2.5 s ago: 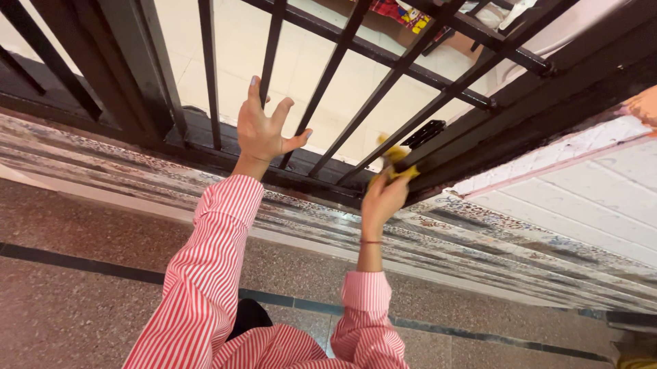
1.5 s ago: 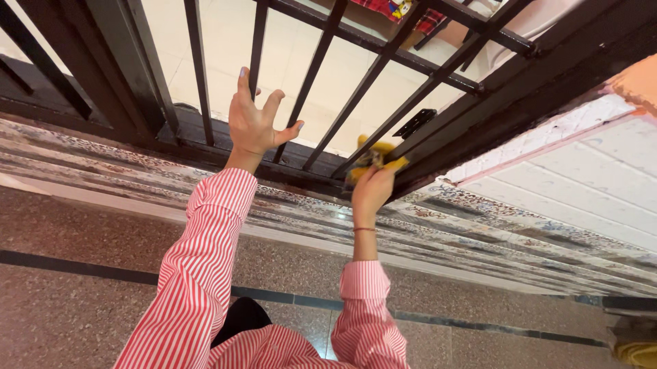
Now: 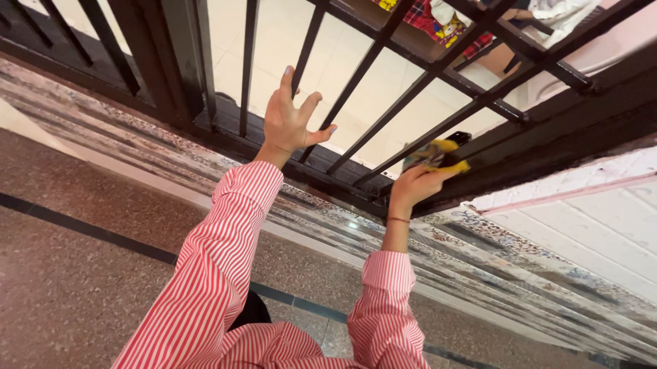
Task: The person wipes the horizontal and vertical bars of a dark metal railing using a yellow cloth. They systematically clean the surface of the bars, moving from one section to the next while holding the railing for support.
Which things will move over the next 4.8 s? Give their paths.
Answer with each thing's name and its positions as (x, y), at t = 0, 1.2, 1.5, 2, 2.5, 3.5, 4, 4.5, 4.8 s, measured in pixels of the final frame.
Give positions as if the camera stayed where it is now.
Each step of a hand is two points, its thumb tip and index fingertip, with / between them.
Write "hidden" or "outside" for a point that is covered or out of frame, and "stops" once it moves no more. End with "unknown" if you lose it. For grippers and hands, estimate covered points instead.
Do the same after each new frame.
yellow cloth: (435, 156) (380, 193) (379, 191) (434, 114) (398, 150) (437, 116) (396, 148) (355, 179) (357, 175)
right hand: (432, 159)/(469, 162) (376, 210)/(389, 197) (362, 196)/(366, 186) (461, 110)/(465, 107) (399, 145)/(404, 145) (467, 111)/(464, 106) (411, 146)/(392, 146) (357, 176)/(362, 177) (359, 174)/(368, 171)

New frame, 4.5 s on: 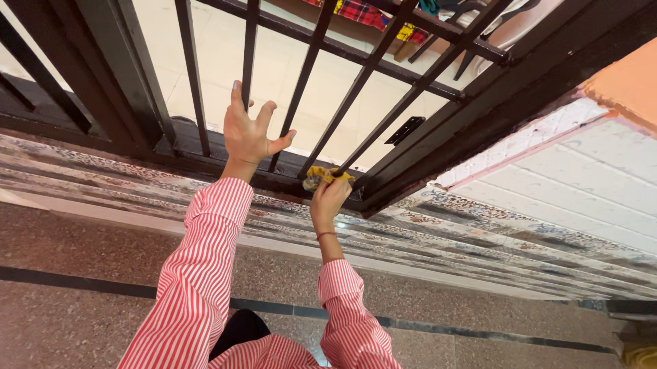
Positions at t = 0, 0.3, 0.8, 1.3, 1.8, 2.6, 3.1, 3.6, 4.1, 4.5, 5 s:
yellow cloth: (324, 178) (324, 174) (377, 104) (335, 164) (324, 178) (377, 121) (330, 172) (323, 179) (302, 159) (330, 85) (310, 135)
right hand: (326, 175)/(331, 174) (326, 172)/(334, 168) (397, 95)/(390, 98) (339, 158)/(340, 159) (328, 175)/(330, 176) (404, 111)/(385, 111) (345, 167)/(332, 168) (336, 183)/(330, 179) (305, 178)/(310, 156) (355, 80)/(347, 80) (322, 129)/(323, 120)

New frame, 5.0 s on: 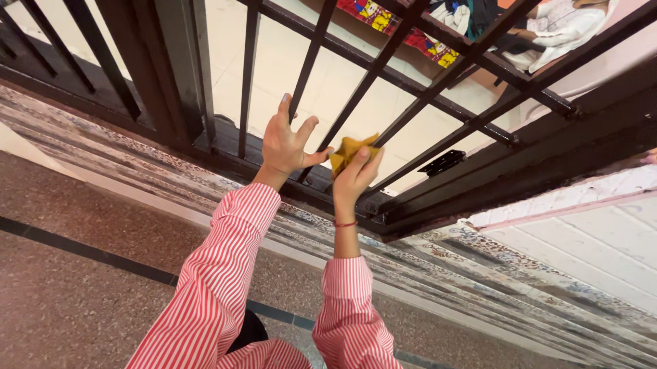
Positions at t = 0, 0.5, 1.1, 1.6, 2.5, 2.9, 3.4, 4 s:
yellow cloth: (353, 153) (323, 185) (358, 161) (367, 141) (322, 198) (319, 148) (345, 104) (328, 142)
left hand: (332, 146)/(311, 118) (333, 147)/(312, 120) (333, 150)/(312, 122) (333, 151)/(312, 122) (305, 126)/(307, 116) (308, 134)/(294, 112) (314, 138)/(293, 113) (304, 132)/(296, 112)
right hand: (368, 149)/(368, 139) (324, 184)/(336, 173) (359, 155)/(369, 149) (377, 137)/(387, 130) (319, 213)/(328, 198) (322, 161)/(328, 143) (372, 110)/(375, 90) (358, 144)/(342, 122)

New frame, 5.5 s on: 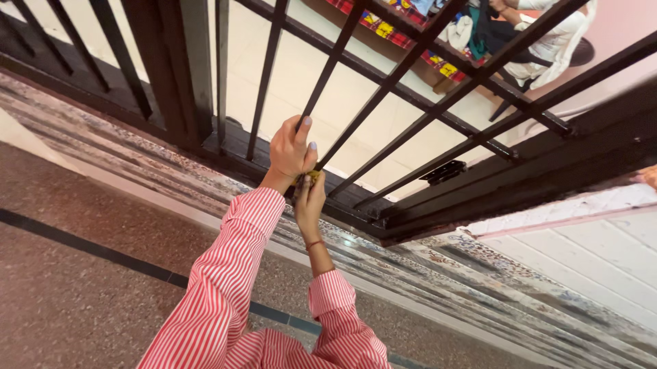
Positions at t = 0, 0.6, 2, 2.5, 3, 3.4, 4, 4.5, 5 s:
yellow cloth: (309, 178) (349, 111) (317, 154) (320, 143) (330, 141) (330, 141) (333, 141) (320, 160) (333, 144)
left hand: (310, 139)/(306, 117) (314, 146)/(310, 122) (292, 176)/(299, 154) (268, 115)/(273, 106) (273, 151)/(275, 147) (271, 161)/(282, 140) (271, 160)/(272, 151) (272, 160)/(274, 148) (272, 163)/(270, 156)
right hand: (309, 175)/(307, 175) (379, 104)/(369, 96) (322, 153)/(328, 152) (333, 136)/(335, 135) (339, 137)/(341, 134) (338, 137)/(344, 134) (339, 140)/(347, 135) (325, 157)/(328, 156) (339, 144)/(343, 141)

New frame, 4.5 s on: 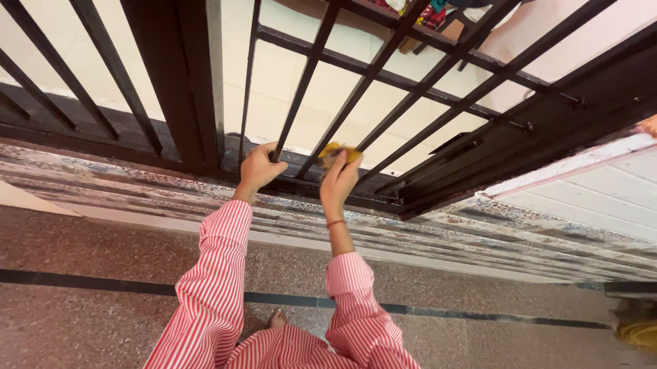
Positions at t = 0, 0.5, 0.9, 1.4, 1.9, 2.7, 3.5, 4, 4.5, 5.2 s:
yellow cloth: (338, 156) (352, 140) (376, 115) (331, 171) (396, 103) (339, 165) (340, 165) (346, 161) (378, 123) (333, 172)
right hand: (343, 153)/(344, 150) (358, 139)/(359, 135) (383, 115)/(400, 105) (332, 167)/(339, 164) (409, 97)/(415, 91) (340, 162)/(348, 156) (340, 161)/(350, 160) (347, 158)/(351, 154) (391, 121)/(390, 111) (334, 173)/(341, 171)

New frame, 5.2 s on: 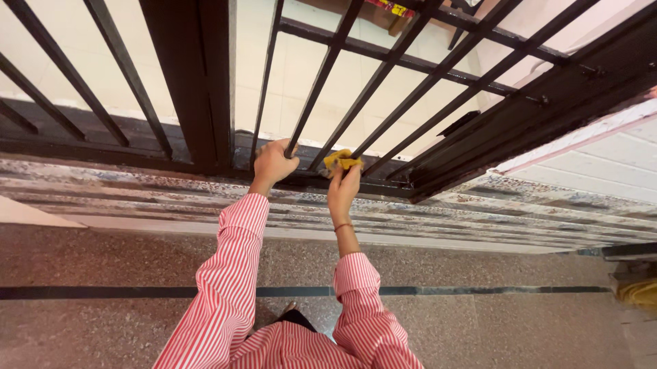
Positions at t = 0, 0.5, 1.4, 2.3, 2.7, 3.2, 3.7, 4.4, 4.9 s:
yellow cloth: (340, 162) (401, 92) (338, 163) (384, 112) (346, 153) (349, 178) (341, 128) (335, 141) (353, 80)
right hand: (341, 164)/(348, 161) (416, 92)/(409, 85) (333, 166)/(338, 162) (393, 112)/(376, 111) (350, 149)/(342, 148) (337, 184)/(344, 174) (342, 155)/(347, 134) (330, 154)/(340, 139) (363, 72)/(361, 66)

